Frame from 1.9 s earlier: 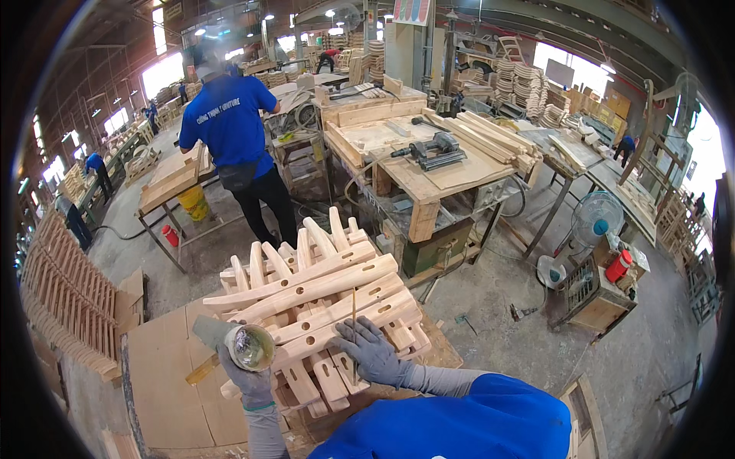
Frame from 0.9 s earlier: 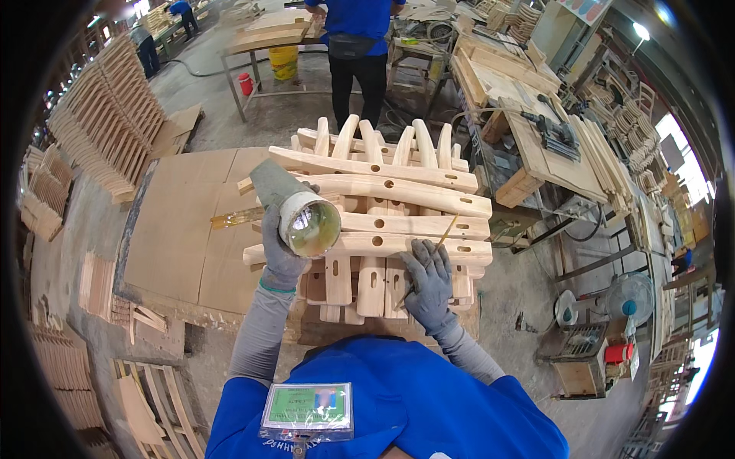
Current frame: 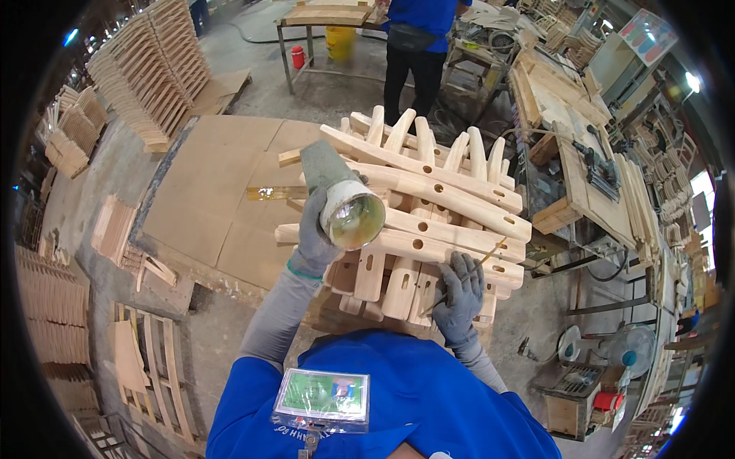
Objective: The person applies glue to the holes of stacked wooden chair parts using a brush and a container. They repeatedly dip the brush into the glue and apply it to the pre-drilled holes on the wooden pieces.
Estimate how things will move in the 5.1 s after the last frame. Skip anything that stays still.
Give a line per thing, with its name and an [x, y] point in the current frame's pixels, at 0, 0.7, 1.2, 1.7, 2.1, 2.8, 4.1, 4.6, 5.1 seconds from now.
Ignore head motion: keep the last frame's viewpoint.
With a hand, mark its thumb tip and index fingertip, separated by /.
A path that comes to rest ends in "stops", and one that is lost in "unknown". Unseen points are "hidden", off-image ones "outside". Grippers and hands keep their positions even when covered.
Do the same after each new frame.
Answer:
glue cup with grey-green base: [343, 202] [339, 199] [338, 200] [329, 214] [289, 242] [312, 207] [340, 207] [321, 197] [313, 200]
thin glue brush: [464, 277] [464, 266] [463, 271] [470, 272] [458, 224] [463, 146] [456, 284] [521, 186] [504, 182]
flat glue-coated wooden stick: [280, 193] [282, 192] [277, 197] [280, 195] [242, 228] [251, 214] [259, 237] [261, 221] [252, 223]
curved wooden chair part with holes: [423, 227] [423, 227] [423, 227] [423, 227] [416, 224] [424, 132] [443, 136] stops
curved wooden chair part with holes: [417, 246] [417, 246] [417, 246] [417, 246] [410, 245] [419, 146] [438, 150] stops
left hand: [315, 190]/[349, 177] [313, 188]/[344, 176] [310, 188]/[341, 174] [300, 198]/[346, 188] [258, 226]/[304, 215] [290, 206]/[306, 183] [317, 225]/[329, 193] [328, 219]/[304, 191] [308, 214]/[292, 186]
right hand: [447, 284]/[444, 264] [442, 284]/[441, 266] [442, 284]/[443, 265] [440, 292]/[442, 274] [429, 263]/[443, 225] [464, 160]/[464, 135] [456, 289]/[467, 276] [512, 180]/[512, 184] [492, 181]/[498, 183]

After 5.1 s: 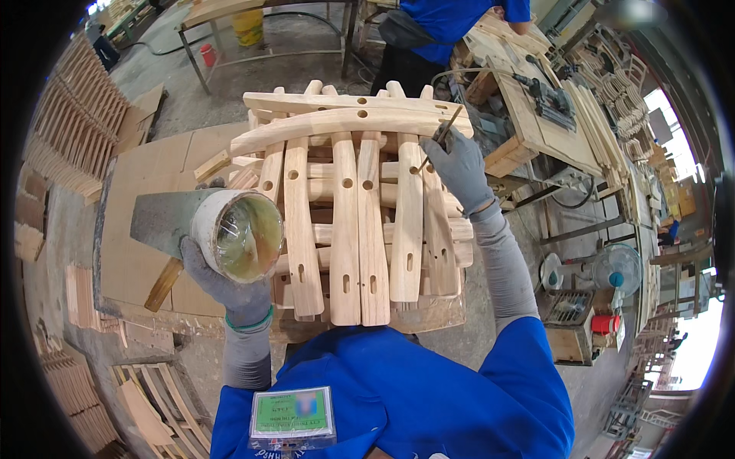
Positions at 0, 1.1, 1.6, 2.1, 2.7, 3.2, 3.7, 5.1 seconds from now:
glue cup with grey-green base: [216, 232] [240, 232] [218, 232] [219, 231] [244, 215] [213, 276] [251, 336] [373, 407]
thin glue brush: [439, 139] [390, 294] [477, 142] [454, 139] [468, 181] [402, 317] [448, 346] [456, 199]
flat glue-coated wooden stick: [164, 283] [172, 287] [169, 280] [172, 277] [171, 262] [147, 344] [169, 418] outside
left hand: [215, 250]/[190, 224] [202, 255]/[226, 202] [194, 244]/[194, 206] [184, 237]/[209, 195] [208, 220]/[232, 187] [163, 296]/[193, 202] [204, 378]/[218, 250] [388, 410]/[347, 410]
right hand: [424, 142]/[432, 141] [391, 302]/[398, 281] [471, 129]/[471, 135] [441, 139]/[447, 138] [459, 175]/[457, 168] [370, 316]/[378, 305] [417, 355]/[434, 341] [453, 198]/[442, 198]

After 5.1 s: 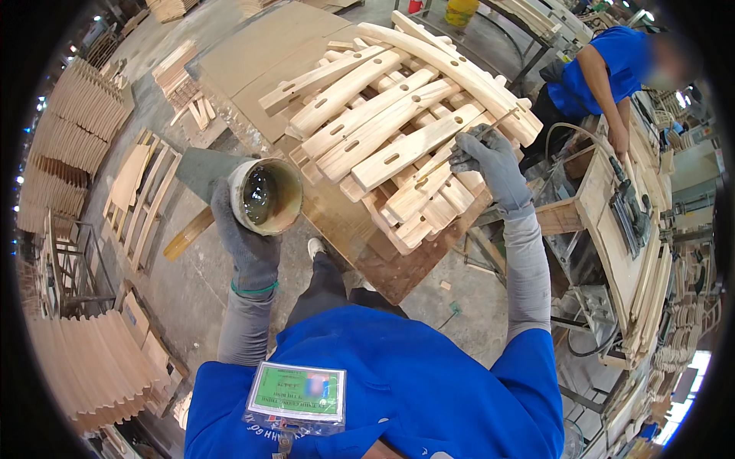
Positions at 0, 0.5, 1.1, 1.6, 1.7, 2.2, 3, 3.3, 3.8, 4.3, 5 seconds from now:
glue cup with grey-green base: [247, 190] [241, 199] [256, 189] [310, 221] [333, 237] [377, 223] [269, 145] [245, 146] [262, 105] [302, 60] [227, 83]
thin glue brush: [469, 146] [450, 155] [470, 144] [459, 206] [413, 236] [338, 217] [187, 181] [191, 150] [207, 86] [197, 69] hidden
flat glue-coated wooden stick: [191, 232] [187, 238] [192, 226] [377, 258] [390, 288] [453, 195] [432, 265] [412, 322] [385, 269] [428, 213] [393, 114]
left hand: [250, 201]/[235, 171] [250, 205]/[227, 179] [297, 206]/[235, 171] [290, 158]/[364, 193] [332, 167]/[394, 225] [355, 193]/[405, 186] [240, 141]/[281, 90] [177, 149]/[258, 59] [217, 79]/[290, 43] [249, 47]/[329, 17] [221, 78]/[233, 80]
right hand: [464, 135]/[458, 139] [432, 161]/[439, 160] [459, 142]/[458, 142] [424, 194]/[419, 171] [390, 226]/[378, 182] [435, 196]/[446, 167] [407, 270]/[410, 240] [380, 318]/[373, 300] [407, 285]/[389, 254] [426, 233]/[418, 207] [382, 140]/[394, 122]

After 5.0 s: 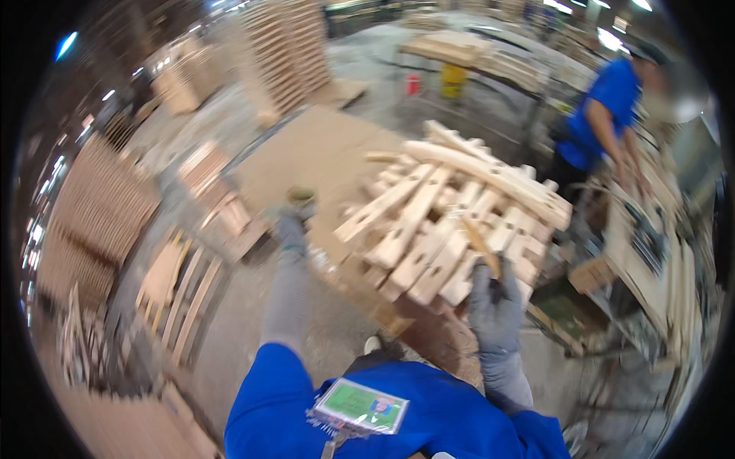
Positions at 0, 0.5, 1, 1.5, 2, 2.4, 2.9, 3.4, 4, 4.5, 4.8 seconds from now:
glue cup with grey-green base: [296, 205] [313, 206] [316, 211] stops
thin glue brush: hidden hidden [500, 247] [532, 297] [562, 332] [577, 326] [551, 323] [534, 253] [494, 240] [486, 250] [485, 251]
flat glue-coated wooden stick: [482, 249] [523, 267] [491, 285] [493, 314] [486, 331] [492, 339] [481, 348] [418, 328] [376, 350] stops
left hand: [289, 199]/[300, 202] [312, 213]/[316, 209] [492, 288]/[499, 288] [504, 326]/[507, 331] [488, 345]/[488, 333] [482, 353]/[485, 336] [472, 360]/[481, 350] [406, 345]/[412, 329] [366, 358]/[379, 352] [364, 359]/[373, 346] [367, 360]/[371, 343]
right hand: [479, 272]/[482, 254] [534, 272]/[524, 257] [499, 306]/[515, 269] [532, 290]/[532, 276] [559, 332]/[565, 325] [561, 330]/[568, 324] [554, 325]/[557, 318] [538, 246]/[530, 247] [495, 226]/[491, 230] [481, 249]/[483, 244] [476, 256]/[483, 251]

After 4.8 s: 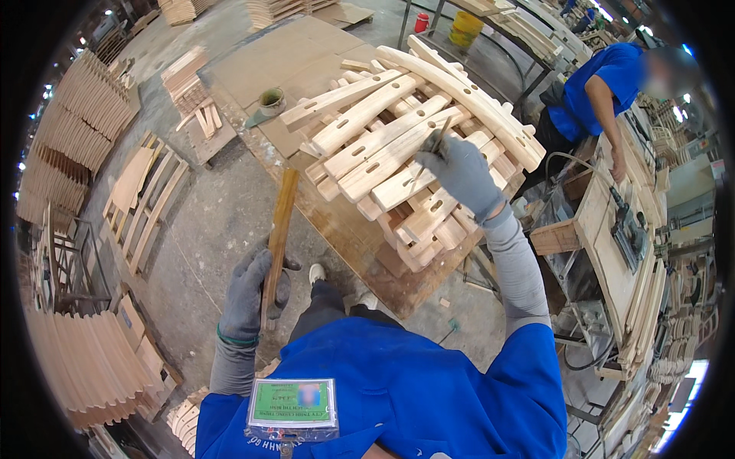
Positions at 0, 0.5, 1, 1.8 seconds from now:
thin glue brush: [430, 155] [438, 155] [466, 141] [327, 188]
flat glue-coated wooden stick: [279, 243] [277, 240] [281, 232] [340, 127]
left hand: [265, 253]/[279, 238] [261, 253]/[276, 238] [266, 233]/[287, 233] [256, 101]/[253, 91]
right hand: [416, 157]/[428, 155] [441, 151]/[439, 152] [472, 137]/[469, 131] [312, 175]/[346, 157]

